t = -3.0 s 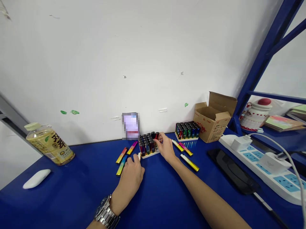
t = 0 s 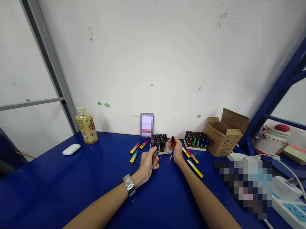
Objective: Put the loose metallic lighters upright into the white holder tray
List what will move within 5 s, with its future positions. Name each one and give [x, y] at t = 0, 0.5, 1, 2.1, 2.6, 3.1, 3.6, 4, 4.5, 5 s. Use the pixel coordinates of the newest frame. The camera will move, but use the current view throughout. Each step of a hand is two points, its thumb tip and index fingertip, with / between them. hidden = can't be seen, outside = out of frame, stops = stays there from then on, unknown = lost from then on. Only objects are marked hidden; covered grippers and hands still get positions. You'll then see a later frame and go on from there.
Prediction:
red metallic lighter: [173, 142] [174, 143] [176, 144] [177, 136] [177, 137] [177, 137] [171, 138] [167, 142] hidden hidden
silver and gold lighter: [155, 155] [154, 155] [151, 152] [140, 119] hidden hidden hidden [145, 139] [167, 139] [168, 147]
left hand: [158, 147]/[155, 159] [157, 144]/[154, 158] [153, 142]/[154, 154] [145, 115]/[146, 121] [141, 121]/[142, 128] [141, 128]/[141, 135] [146, 130]/[145, 137] [152, 129]/[150, 134] [167, 136]/[165, 133] [168, 143]/[168, 142]

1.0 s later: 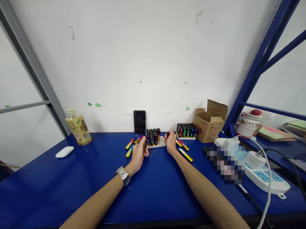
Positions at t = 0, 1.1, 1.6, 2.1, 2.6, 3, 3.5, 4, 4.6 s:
red metallic lighter: [168, 135] [168, 128] [168, 129] [169, 130] [163, 131] [160, 135] hidden hidden hidden
silver and gold lighter: [145, 145] [132, 116] hidden hidden hidden [138, 133] [159, 132] [161, 139] [160, 138]
left hand: [146, 136]/[147, 147] [137, 112]/[138, 117] [133, 118]/[135, 125] [134, 124]/[134, 131] [138, 125]/[138, 132] [144, 123]/[143, 129] [159, 129]/[157, 127] [161, 136]/[160, 134] [160, 133]/[161, 131]
right hand: [170, 130]/[166, 137] [170, 127]/[166, 131] unknown

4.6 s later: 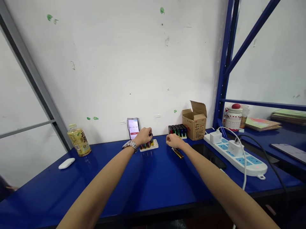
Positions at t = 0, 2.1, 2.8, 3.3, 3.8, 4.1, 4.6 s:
blue and yellow gradient lighter: hidden [133, 140] [147, 147] [147, 145] [147, 147] [148, 146] [150, 148]
silver and yellow gradient lighter: [177, 153] [160, 135] [161, 137] [161, 138] [161, 138] [161, 135] [159, 138]
left hand: [151, 136]/[152, 134] [135, 143]/[135, 147] [154, 142]/[149, 152] [152, 140]/[147, 150] [153, 142]/[149, 151] [153, 140]/[149, 152] [156, 144]/[152, 153]
right hand: [168, 142]/[166, 143] [159, 130]/[160, 139] [156, 136]/[161, 141] [157, 137]/[161, 141] [154, 135]/[160, 142] [158, 132]/[159, 135] [158, 133]/[157, 136]

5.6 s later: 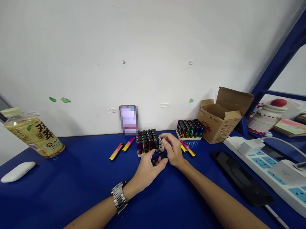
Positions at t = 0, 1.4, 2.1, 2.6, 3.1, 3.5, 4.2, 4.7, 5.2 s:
blue and yellow gradient lighter: [155, 157] [161, 133] stops
silver and yellow gradient lighter: [183, 148] [183, 148] hidden hidden [172, 136] [172, 137] [176, 136] stops
left hand: [166, 157]/[163, 158] [166, 166]/[164, 173] [129, 136]/[128, 138] [130, 144]/[128, 140] [130, 145]/[131, 138] stops
right hand: [163, 141]/[159, 140] [162, 131]/[159, 131] [173, 145]/[173, 141] [165, 139]/[166, 140] [163, 132]/[173, 140] [162, 136]/[172, 143] [165, 132]/[176, 144] [165, 135]/[177, 142] [166, 137]/[178, 143]

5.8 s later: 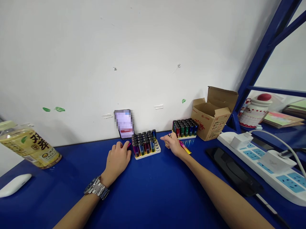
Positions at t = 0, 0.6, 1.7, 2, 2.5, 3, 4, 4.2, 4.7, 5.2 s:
red-orange gradient lighter: hidden hidden [129, 145] [149, 151] [172, 133] [168, 137] [168, 136] [167, 137] [159, 144] [165, 154]
magenta and yellow gradient lighter: [129, 144] [129, 144] [127, 135] [144, 144] [118, 135] [118, 140] stops
silver and yellow gradient lighter: [170, 135] [160, 141] [156, 139] [156, 139] [156, 139] [156, 139] [156, 139] [156, 139] hidden hidden
left hand: [127, 148]/[128, 142] [127, 148]/[128, 142] [133, 136]/[131, 128] [151, 143]/[149, 137] [122, 135]/[122, 131] [124, 139]/[123, 138] stops
right hand: [161, 138]/[172, 142] [156, 136]/[166, 141] [159, 143]/[159, 145] [149, 155]/[149, 149] [167, 131]/[168, 130] [160, 135]/[169, 143] [163, 136]/[169, 142] [162, 136]/[169, 142] [159, 136]/[160, 140] [167, 149]/[160, 147]

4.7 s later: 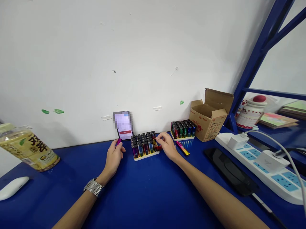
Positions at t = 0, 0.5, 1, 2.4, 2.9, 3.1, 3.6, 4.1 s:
red-orange gradient lighter: [158, 146] [164, 155] [163, 163] [156, 143] stops
left hand: [123, 141]/[123, 140] [123, 141]/[123, 139] [123, 141]/[123, 140] [122, 139]/[122, 137] [124, 142]/[118, 153] unknown
right hand: [158, 138]/[159, 141] [166, 150]/[159, 148] [173, 163]/[164, 158] [157, 147]/[158, 146] [158, 148]/[160, 148] [158, 149]/[160, 148] [158, 149]/[160, 148] [176, 144]/[176, 140]

